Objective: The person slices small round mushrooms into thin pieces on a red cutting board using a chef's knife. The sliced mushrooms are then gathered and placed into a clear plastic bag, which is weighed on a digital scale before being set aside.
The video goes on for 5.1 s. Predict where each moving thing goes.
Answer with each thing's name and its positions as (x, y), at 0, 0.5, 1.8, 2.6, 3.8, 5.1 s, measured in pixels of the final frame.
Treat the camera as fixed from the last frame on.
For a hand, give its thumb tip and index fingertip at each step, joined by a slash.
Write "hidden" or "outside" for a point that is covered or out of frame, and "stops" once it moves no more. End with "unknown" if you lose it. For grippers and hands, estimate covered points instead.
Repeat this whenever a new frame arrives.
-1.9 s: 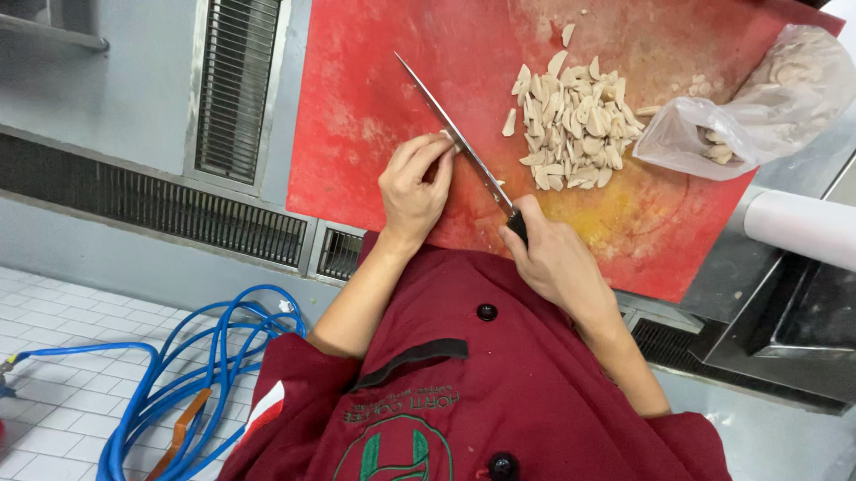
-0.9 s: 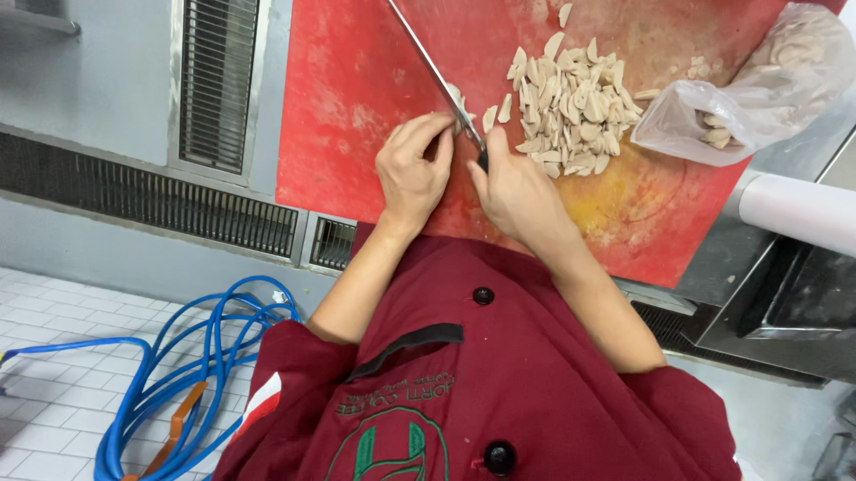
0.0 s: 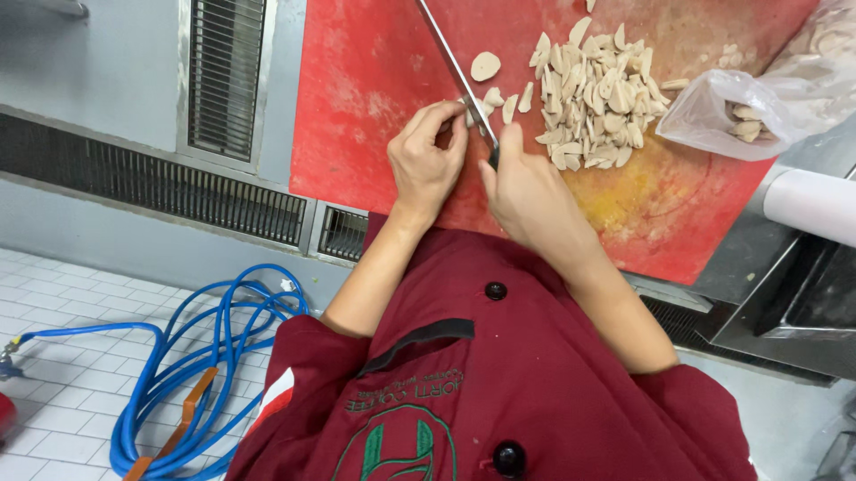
chef's knife with black handle: (469, 96) (465, 94) (533, 127) (487, 92) (492, 92) (520, 155)
small round mushroom: (471, 114) (468, 118) (446, 61) (487, 111) (488, 111) hidden
left hand: (458, 115)/(457, 104) (458, 114)/(455, 104) (451, 67)/(445, 44) (474, 116)/(478, 103) (478, 106)/(479, 96) outside
right hand: (483, 166)/(509, 152) (472, 154)/(497, 140) (543, 190)/(560, 170) (487, 150)/(514, 138) (492, 148)/(520, 137) (525, 203)/(540, 169)

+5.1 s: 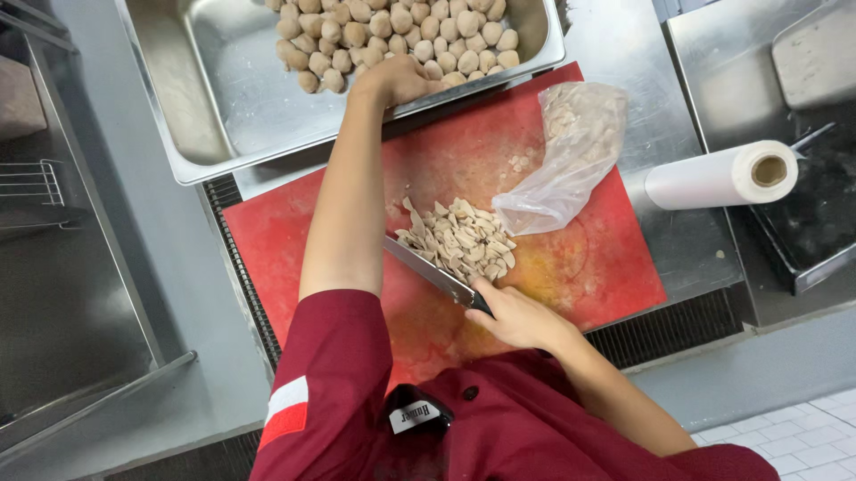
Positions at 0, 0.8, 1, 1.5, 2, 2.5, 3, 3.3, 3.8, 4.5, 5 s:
chef's knife with black handle: (448, 285) (445, 280) (447, 278) (432, 277) (427, 285) (406, 274) (420, 278) (411, 278) (403, 275) (394, 270) (402, 273)
small round mushroom: hidden hidden (371, 190) (413, 283) (406, 284) (409, 284) (414, 280) (415, 284) stops
left hand: (441, 92)/(431, 89) (394, 86)/(389, 86) (367, 201)/(374, 175) (418, 289)/(406, 273) (408, 291)/(402, 285) stops
right hand: (470, 314)/(471, 284) (472, 312)/(477, 288) (473, 314)/(481, 290) (463, 315)/(470, 298) (468, 320)/(474, 302) (438, 308)/(449, 290) (454, 314)/(463, 296) (438, 309)/(446, 291) (434, 312)/(444, 291) (417, 306)/(425, 282) (425, 308)/(435, 278)

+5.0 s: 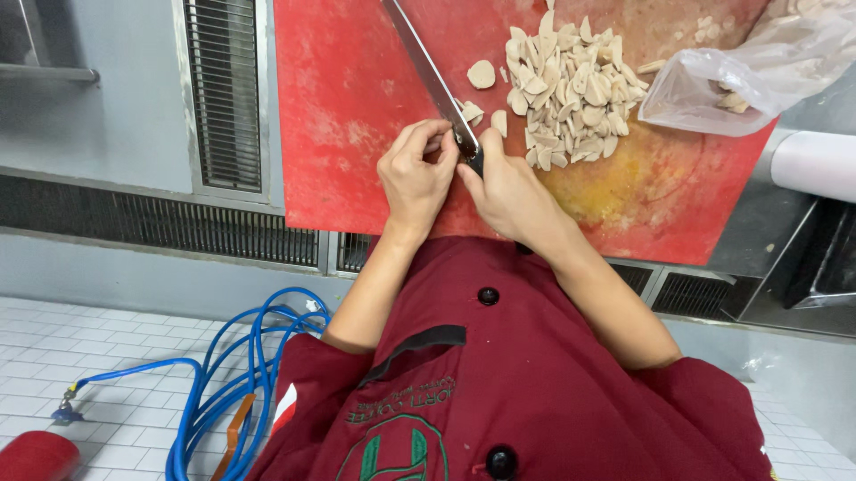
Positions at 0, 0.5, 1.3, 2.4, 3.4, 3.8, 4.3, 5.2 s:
chef's knife with black handle: (451, 110) (594, 116) (498, 137) (455, 99) (458, 108) (466, 118) (486, 108) (565, 175)
small round mushroom: (455, 134) (500, 84) (457, 122) (459, 118) (452, 122) (452, 122) hidden hidden
left hand: (450, 132)/(445, 123) (490, 99)/(505, 76) (451, 124)/(450, 114) (444, 121)/(443, 109) (444, 118)/(441, 108) (445, 119)/(441, 111) (455, 123)/(452, 115) (534, 136)/(574, 16)
right hand: (463, 168)/(489, 136) (565, 176)/(578, 165) (509, 196)/(529, 171) (466, 163)/(491, 145) (475, 168)/(500, 150) (480, 177)/(507, 161) (480, 166)/(504, 145) (528, 209)/(560, 184)

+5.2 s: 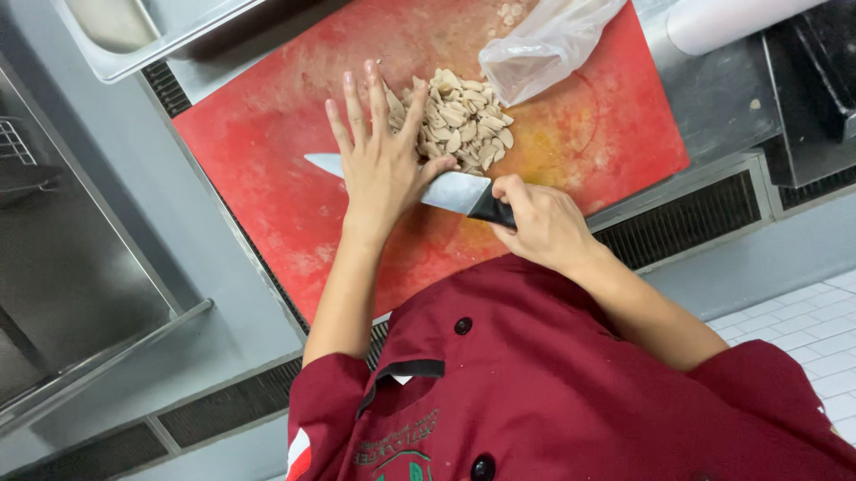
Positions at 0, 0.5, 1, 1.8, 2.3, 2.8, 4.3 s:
chef's knife with black handle: (448, 191) (506, 83) (518, 47) (444, 60) stops
clear plastic bag of mushroom slices: (555, 37) (555, 37) (555, 37) outside outside outside (459, 237)
pile of sliced mushrooms: (457, 120) (424, 131) (412, 127) (414, 116) stops
left hand: (459, 168)/(424, 80) (348, 138)/(330, 113) (384, 118)/(345, 68) (510, 49)/(511, 10) outside (392, 45)/(403, 43) (436, 255)/(419, 272)
right hand: (493, 222)/(502, 190) (522, 149)/(549, 118) (536, 89)/(552, 58) (552, 24)/(566, 1) (593, 138)/(632, 109) (691, 185)/(814, 105) (467, 303)/(435, 194)

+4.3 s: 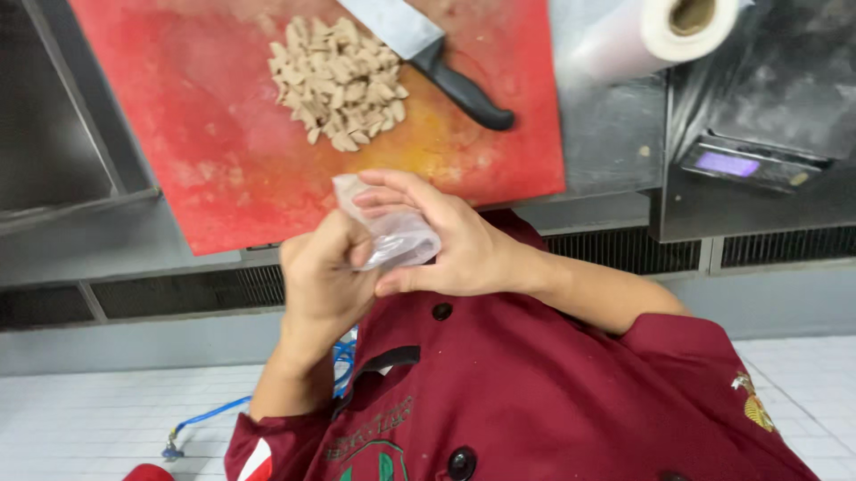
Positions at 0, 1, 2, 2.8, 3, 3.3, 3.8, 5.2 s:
clear plastic bag of mushroom slices: (388, 230) (264, 180) (166, 135) (201, 76) (173, 70) (153, 72) (135, 95) (145, 103)
pile of sliced mushrooms: (338, 80) (338, 80) (348, 114) (389, 127) (390, 122) (373, 110) (350, 134) (357, 140)
left hand: (377, 245)/(352, 260) (296, 174)/(307, 161) (199, 98)/(209, 80) (323, 100)/(319, 62) (317, 104)/(306, 63) (281, 93)/(263, 56) (206, 71)/(205, 33) (212, 80)/(217, 51)
right hand: (391, 299)/(371, 181) (337, 150)/(324, 137) (348, 135)/(312, 41) (356, 122)/(349, 123) (340, 80)/(336, 92) (310, 67)/(302, 73) (225, 62)/(224, 53) (372, 87)/(385, 103)

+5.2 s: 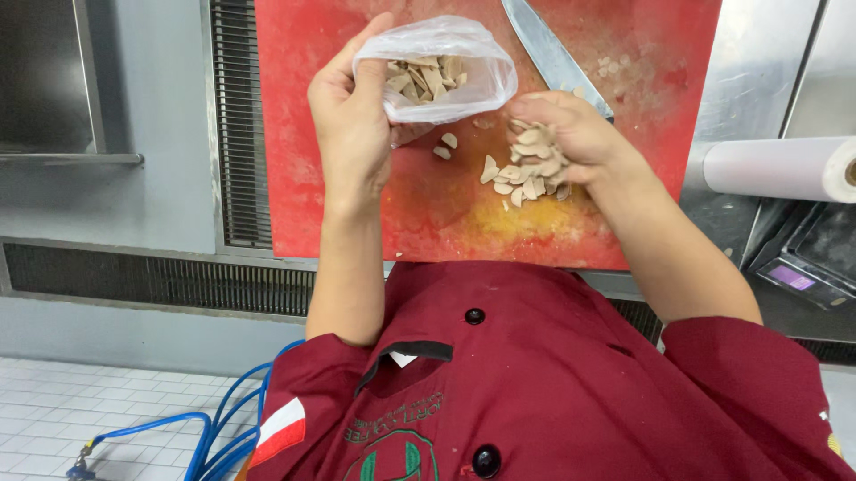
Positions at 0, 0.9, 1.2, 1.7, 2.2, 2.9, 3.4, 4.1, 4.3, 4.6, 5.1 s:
clear plastic bag of mushroom slices: (431, 77) (445, 63) (416, 47) (422, 67) (373, 52) (353, 88) (356, 88) (355, 96) (351, 99) (365, 84) (377, 102)
pile of sliced mushrooms: (530, 163) (534, 165) (534, 165) (534, 165) (530, 156) (514, 149) (502, 163) (462, 171) (461, 178) (513, 156) (443, 159)
left hand: (375, 44)/(385, 15) (414, 96)/(412, 42) (414, 85)/(418, 32) (381, 58)/(384, 7) outside/(317, 5) (307, 103)/(327, 100) (320, 104)/(340, 94) (331, 113)/(349, 103) (342, 110)/(359, 94) (364, 108)/(379, 73) (429, 166)/(437, 123)
right hand: (510, 105)/(516, 124) (442, 66)/(431, 66) (417, 58)/(419, 50) (481, 60)/(477, 54) (540, 192)/(558, 137) (496, 158)/(538, 79) (452, 107)/(440, 68) (440, 195)/(429, 161) (443, 185)/(448, 176) (484, 130)/(492, 145) (435, 103)/(412, 106)

